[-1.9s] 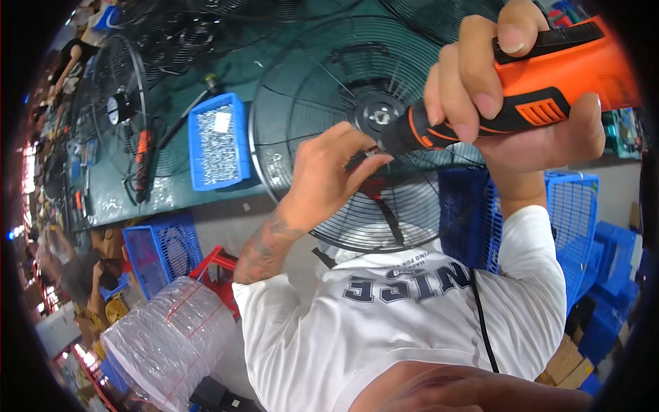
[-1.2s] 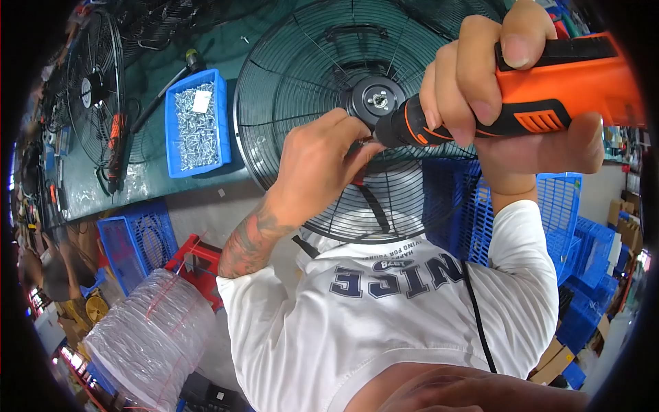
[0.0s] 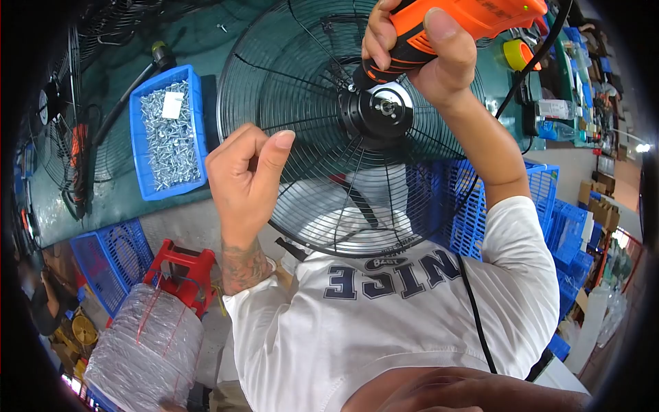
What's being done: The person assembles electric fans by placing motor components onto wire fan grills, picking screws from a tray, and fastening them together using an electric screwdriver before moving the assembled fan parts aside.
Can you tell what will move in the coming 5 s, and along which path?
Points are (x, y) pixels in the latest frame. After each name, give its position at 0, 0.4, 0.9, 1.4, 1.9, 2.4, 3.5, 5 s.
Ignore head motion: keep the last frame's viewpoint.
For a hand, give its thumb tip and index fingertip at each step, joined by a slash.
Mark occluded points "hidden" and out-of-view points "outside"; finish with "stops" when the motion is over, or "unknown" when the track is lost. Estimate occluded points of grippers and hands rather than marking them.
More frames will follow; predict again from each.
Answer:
orange and black electric screwdriver: (438, 29) (427, 19) (541, 144) (532, 188) (522, 194) (482, 136) (522, 162) (524, 134)
left hand: (284, 134)/(269, 158) (290, 134)/(268, 166) (358, 158)/(334, 152) (402, 183)/(385, 177) (386, 192)/(372, 171) (257, 153)/(265, 136) (316, 161)/(312, 154) (208, 125)/(181, 119)
right hand: (446, 23)/outside (431, 11)/outside (627, 181)/(618, 99) (621, 212)/(619, 179) (619, 212)/(608, 177) (513, 176)/(433, 89) (564, 228)/(501, 106) (554, 160)/(512, 100)

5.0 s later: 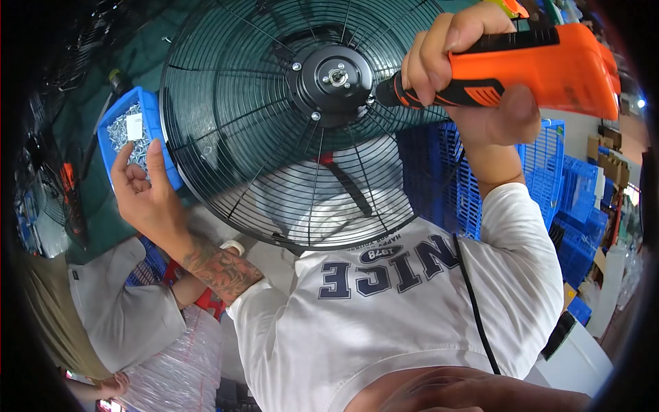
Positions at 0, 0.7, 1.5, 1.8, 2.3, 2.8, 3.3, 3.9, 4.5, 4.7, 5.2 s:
orange and black electric screwdriver: (499, 74) (473, 62) (535, 51) (488, 59) (481, 63) stops
black wire fan grill with motor attached: (329, 84) (329, 84) (329, 84) (328, 81) (347, 86) hidden hidden (46, 249) (35, 235) (44, 245) (44, 245)
left hand: (155, 144)/(133, 144) (180, 137)/(158, 130) (163, 198)/(155, 191) (206, 183)/(234, 154) (213, 174)/(234, 143) (44, 297)/(41, 233) unknown
right hand: (553, 110)/(470, 28) (536, 113)/(444, 41) (584, 76)/(550, 34) (511, 73)/(494, 61) (481, 55)/(469, 51) (478, 53)/(465, 53) (428, 84)/(434, 71) (424, 82)/(428, 75) (433, 84)/(440, 80) (436, 91)/(443, 86) (547, 148)/(547, 153)

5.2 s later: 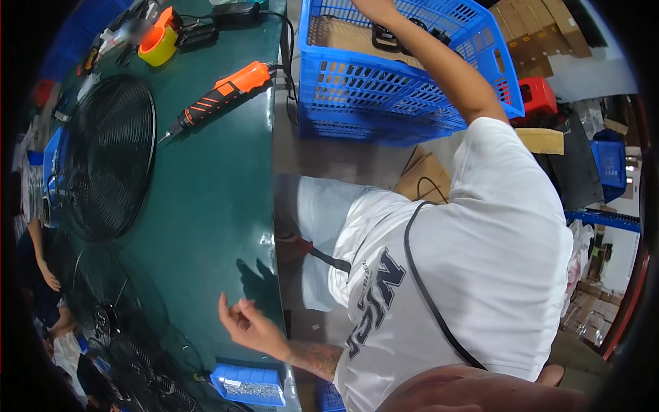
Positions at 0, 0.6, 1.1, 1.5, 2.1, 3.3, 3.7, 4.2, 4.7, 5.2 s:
black fan motor with handle: (389, 35) (361, 3) outside (218, 354) (225, 325) (230, 304) stops
black wire fan grill: (105, 157) (105, 157) (105, 157) (105, 157) hidden (106, 170) (92, 206) (197, 332) (232, 303) (238, 298)
left hand: (239, 303)/(219, 297) (238, 289)/(231, 287) (246, 289)/(228, 292) (273, 305)/(233, 333) (269, 301)/(230, 327) (272, 298)/(233, 327) (267, 307)/(230, 338) (249, 395)/(227, 385) (279, 393)/(258, 376) (295, 379)/(276, 358)
right hand: outside (361, 47)/(361, 46) outside (243, 315)/(192, 324) (255, 313)/(204, 310) (92, 195)/(86, 170) (39, 224)/(47, 199) (82, 218)/(106, 284) (143, 185)/(155, 237) (152, 157)/(158, 172)

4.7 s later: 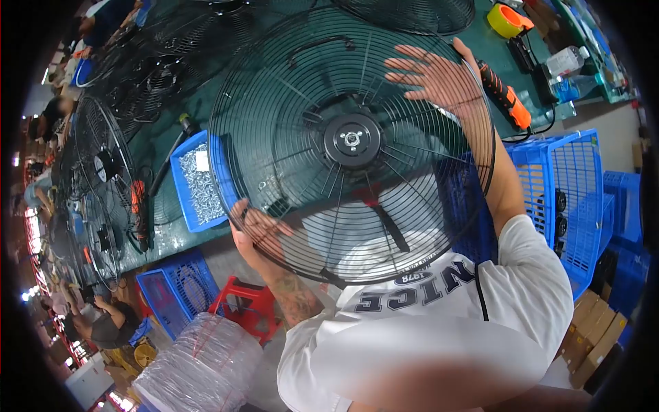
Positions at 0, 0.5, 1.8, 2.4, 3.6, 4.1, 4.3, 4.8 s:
orange and black electric screwdriver: (504, 96) (504, 96) (496, 79) (512, 65) (544, 158) (527, 149) (526, 140) (518, 113)
small bunch of silver screws: hidden hidden (210, 188) (192, 199) (399, 180) (400, 182) (401, 185) (395, 174)
left hand: (241, 229)/(243, 195) (273, 243)/(272, 210) (214, 192)/(211, 181) (194, 190)/(197, 211) (400, 184)/(401, 173) (398, 193)/(394, 181) (402, 193)/(397, 182) (400, 183)/(390, 168)
right hand: (455, 39)/(400, 48) (463, 42)/(440, 45) (534, 98)/(515, 95) (557, 61)/(547, 56) (630, 153)/(591, 63) (617, 189)/(578, 109) (601, 159)/(546, 77) (531, 44)/(468, 6)

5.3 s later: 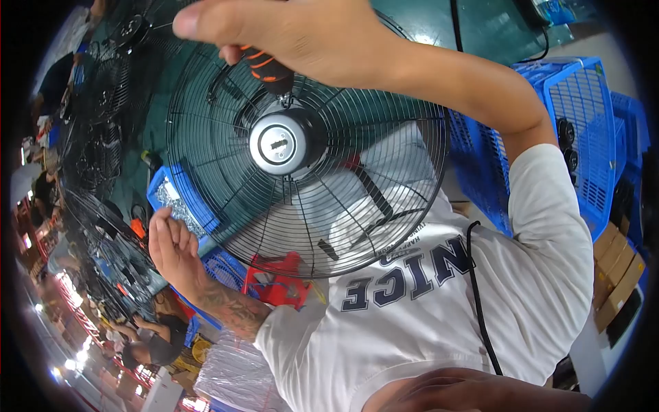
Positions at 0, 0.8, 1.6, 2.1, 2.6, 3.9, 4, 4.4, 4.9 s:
orange and black electric screwdriver: (266, 60) (189, 81) (193, 45) (42, 307) (132, 319) (201, 357) (193, 352) (155, 273) (155, 174)
small bunch of silver screws: (253, 203) (192, 226) (196, 237) hidden hidden (280, 220) (267, 219) (224, 215) (186, 211)
left hand: (159, 219)/(166, 202) (190, 202)/(195, 201) (177, 226)/(177, 211) (267, 231)/(254, 233) (297, 233)/(276, 241) (291, 223)/(268, 234) (288, 222)/(265, 234) (214, 223)/(198, 208) (171, 212)/(172, 185)
right hand: (198, 19)/outside (181, 117)/(178, 69) (183, 124)/(180, 91) (128, 401)/(86, 299) (201, 404)/(148, 342) outside/(130, 381) outside/(128, 367) (117, 343)/(82, 261) (135, 184)/(133, 148)

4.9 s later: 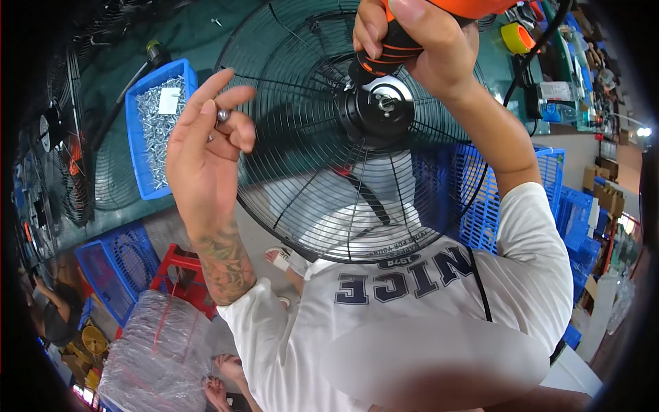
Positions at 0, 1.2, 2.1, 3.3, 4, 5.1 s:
orange and black electric screwdriver: (417, 23) (551, 183) (449, 86) (439, 134) (528, 226) (533, 116)
small bunch of silver screws: (222, 115) (352, 159) (243, 145) (283, 140) (373, 181) (168, 145)
left hand: (205, 102)/(224, 72) (356, 167)/(354, 157) (260, 130)/(264, 99) (289, 147)/(290, 130) (370, 187)/(370, 176) (180, 120)/(172, 118)
right hand: (413, 1)/outside (635, 209)/(625, 100) (529, 51)/outside (469, 200)/(412, 119) (581, 302)/(602, 267) (539, 135)/(509, 80)

